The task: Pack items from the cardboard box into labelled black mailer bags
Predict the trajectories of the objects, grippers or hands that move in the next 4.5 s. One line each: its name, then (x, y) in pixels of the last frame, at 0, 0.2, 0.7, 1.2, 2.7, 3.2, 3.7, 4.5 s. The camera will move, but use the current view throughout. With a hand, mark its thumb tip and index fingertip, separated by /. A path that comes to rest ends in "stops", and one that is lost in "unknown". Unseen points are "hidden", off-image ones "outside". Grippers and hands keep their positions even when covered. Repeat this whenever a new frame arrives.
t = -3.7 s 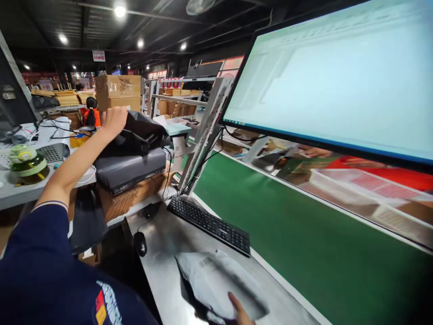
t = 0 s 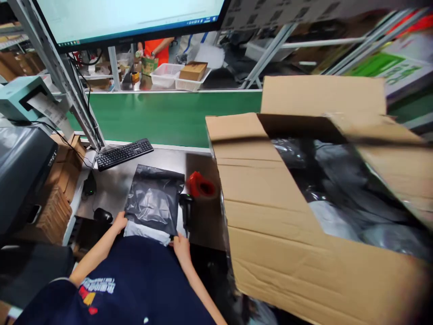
black plastic mailer bag: (155, 199) (155, 185) (162, 158) (156, 190) (158, 190) (158, 190) (157, 190) (153, 201)
grey garment in clear plastic wrap: (147, 233) (148, 193) hidden hidden hidden hidden hidden hidden
right hand: (174, 234)/(175, 236) (185, 193)/(189, 201) (198, 165)/(197, 172) (165, 221)/(165, 216) (229, 268)/(221, 275) unknown

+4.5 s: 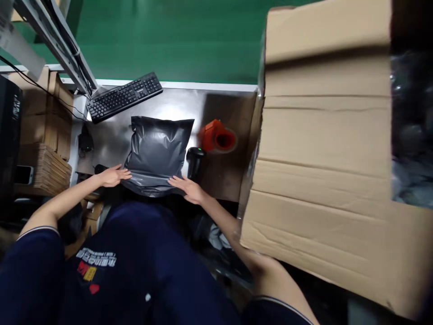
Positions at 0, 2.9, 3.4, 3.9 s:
black plastic mailer bag: (158, 155) (161, 136) (164, 145) (167, 145)
white shipping label: (17, 47) outside outside (150, 146)
left hand: (119, 180)/(130, 177) outside (6, 7)/(17, 11) (146, 160)/(145, 160)

